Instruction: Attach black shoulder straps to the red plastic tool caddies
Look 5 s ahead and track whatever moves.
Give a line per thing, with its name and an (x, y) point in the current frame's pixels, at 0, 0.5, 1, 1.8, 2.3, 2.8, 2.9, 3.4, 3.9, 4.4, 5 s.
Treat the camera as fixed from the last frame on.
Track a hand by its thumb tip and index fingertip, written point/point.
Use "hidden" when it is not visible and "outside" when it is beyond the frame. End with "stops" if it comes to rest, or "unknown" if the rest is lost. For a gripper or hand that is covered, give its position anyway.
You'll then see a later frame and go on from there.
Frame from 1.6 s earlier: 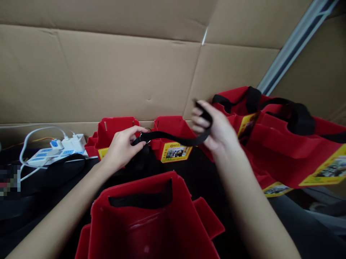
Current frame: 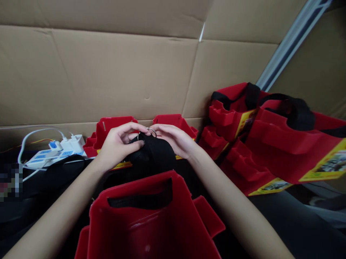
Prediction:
black shoulder strap with metal rings: (151, 150) (152, 149) (136, 130) (140, 141) (146, 134) (153, 136) (155, 137) (153, 149) (146, 144) (146, 147) (151, 150)
left hand: (145, 143)/(148, 132) (148, 148)/(155, 134) (125, 130)/(128, 116) (141, 135)/(144, 123) (146, 142)/(150, 129) (146, 149)/(146, 134) (145, 151)/(147, 137) (145, 155)/(149, 139) (151, 151)/(149, 133) (150, 155)/(152, 134) (150, 158)/(156, 134)
right hand: (155, 127)/(149, 131) (154, 126)/(156, 128) (206, 106)/(210, 110) (147, 124)/(148, 133) (156, 123)/(153, 118) (185, 106)/(185, 98) (197, 103)/(199, 95) (167, 116)/(165, 128) (149, 143)/(148, 150) (148, 145)/(148, 153) (148, 154)/(151, 160)

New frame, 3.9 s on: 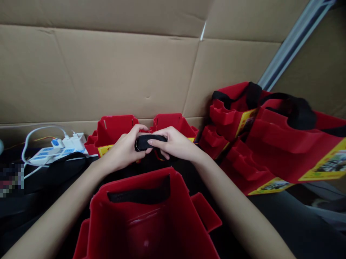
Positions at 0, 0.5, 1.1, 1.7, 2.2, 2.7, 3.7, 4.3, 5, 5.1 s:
black shoulder strap with metal rings: (146, 142) (146, 145) (151, 148) (148, 144) (150, 146) (147, 137) (146, 149) (149, 150) (143, 143) (141, 142)
left hand: (151, 149)/(149, 131) (150, 153)/(152, 133) (150, 156)/(156, 133) (152, 145)/(152, 127) (146, 141)/(143, 141) (129, 124)/(125, 127) (140, 144)/(131, 149) (149, 152)/(150, 149) (144, 138)/(143, 140) (142, 136)/(140, 139)
right hand: (149, 141)/(148, 148) (148, 143)/(148, 151) (148, 152)/(151, 158) (147, 141)/(153, 144) (146, 140)/(146, 130) (150, 133)/(154, 130) (151, 146)/(155, 140) (151, 144)/(154, 139) (163, 135)/(166, 130) (165, 135)/(164, 130)

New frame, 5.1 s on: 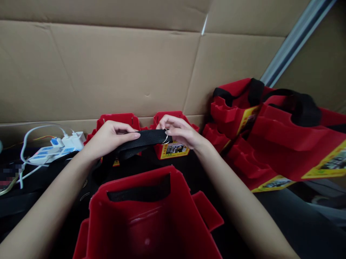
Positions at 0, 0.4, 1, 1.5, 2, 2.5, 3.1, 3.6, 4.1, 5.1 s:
red plastic tool caddy: (146, 217) (146, 217) (146, 217) (146, 217) (146, 217) (146, 217) (146, 217) (146, 217) (146, 217) (151, 241)
black shoulder strap with metal rings: (142, 140) (139, 133) (134, 142) (143, 142) (141, 144) (132, 135) (110, 113) (96, 144) (152, 229) (142, 222)
left hand: (142, 135)/(140, 137) (137, 129)/(131, 135) (131, 144)/(126, 147) (147, 142)/(145, 141) (150, 138)/(149, 136) (120, 111)/(116, 113) (58, 78)/(63, 74) (27, 73)/(12, 52) (141, 208)/(160, 226) unknown
right hand: (165, 133)/(165, 128) (148, 139)/(147, 124) (147, 141)/(147, 127) (143, 145)/(141, 130) (145, 135)/(145, 124) (136, 152)/(132, 143) (152, 129)/(146, 113) (164, 168)/(156, 161) (162, 232)/(154, 229) (183, 239)/(168, 250)

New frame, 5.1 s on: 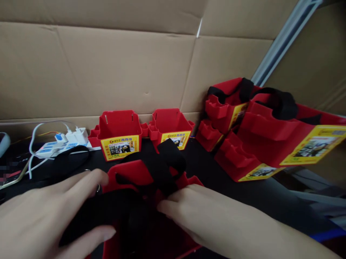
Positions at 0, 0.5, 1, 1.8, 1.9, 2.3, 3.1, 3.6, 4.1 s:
red plastic tool caddy: (151, 216) (148, 207) (149, 209) (150, 215) (149, 214) (152, 215) (147, 187) (146, 180) (149, 180)
black shoulder strap with metal rings: (143, 201) (155, 182) (154, 184) (151, 189) (151, 189) (157, 194) (148, 172) (148, 167) (151, 170)
right hand: (178, 212)/(165, 222) (168, 236)/(162, 251) (182, 169)/(184, 148) (169, 189)/(156, 187) (169, 187)/(157, 186) (172, 192)/(159, 180) (170, 167)/(159, 156) (157, 207)/(154, 186) (176, 208)/(156, 198)

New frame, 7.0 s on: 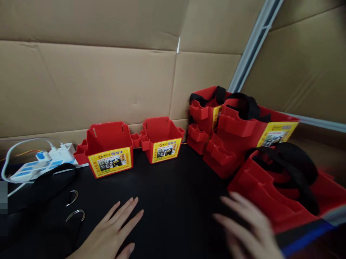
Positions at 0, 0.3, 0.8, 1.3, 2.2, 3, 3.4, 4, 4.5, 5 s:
red plastic tool caddy: (162, 140) (162, 140) (162, 140) (162, 140) (162, 140) (166, 154) (141, 178) (136, 183) stops
black shoulder strap with metal rings: hidden hidden hidden hidden hidden hidden hidden (45, 207) (63, 186) (114, 138)
left hand: (129, 233)/(147, 209) (131, 217)/(139, 190) (126, 209)/(136, 189) (126, 209)/(135, 191) (123, 205)/(132, 198) (120, 203)/(131, 193) (106, 224)/(104, 178) (62, 234)/(80, 213) (49, 180)/(67, 164) (109, 135)/(126, 125)

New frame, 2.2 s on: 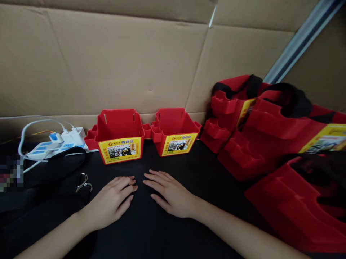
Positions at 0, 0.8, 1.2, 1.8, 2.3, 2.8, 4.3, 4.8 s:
red plastic tool caddy: (175, 133) (180, 149) (155, 172) (149, 177) (149, 179) stops
black shoulder strap with metal rings: hidden hidden hidden (57, 187) (73, 171) (129, 126) (148, 125) (149, 123)
left hand: (130, 195)/(139, 189) (128, 193)/(139, 184) (116, 215)/(114, 167) (73, 215)/(89, 197) (60, 163)/(77, 149) (124, 121)/(144, 111) (144, 125)/(148, 123) (124, 126)/(103, 144)
right hand: (153, 193)/(143, 180) (190, 153)/(193, 156) (191, 203)/(175, 189) (189, 208)/(171, 198) (188, 203)/(172, 195) (138, 138)/(140, 146) (156, 135)/(148, 128) (183, 120)/(181, 122)

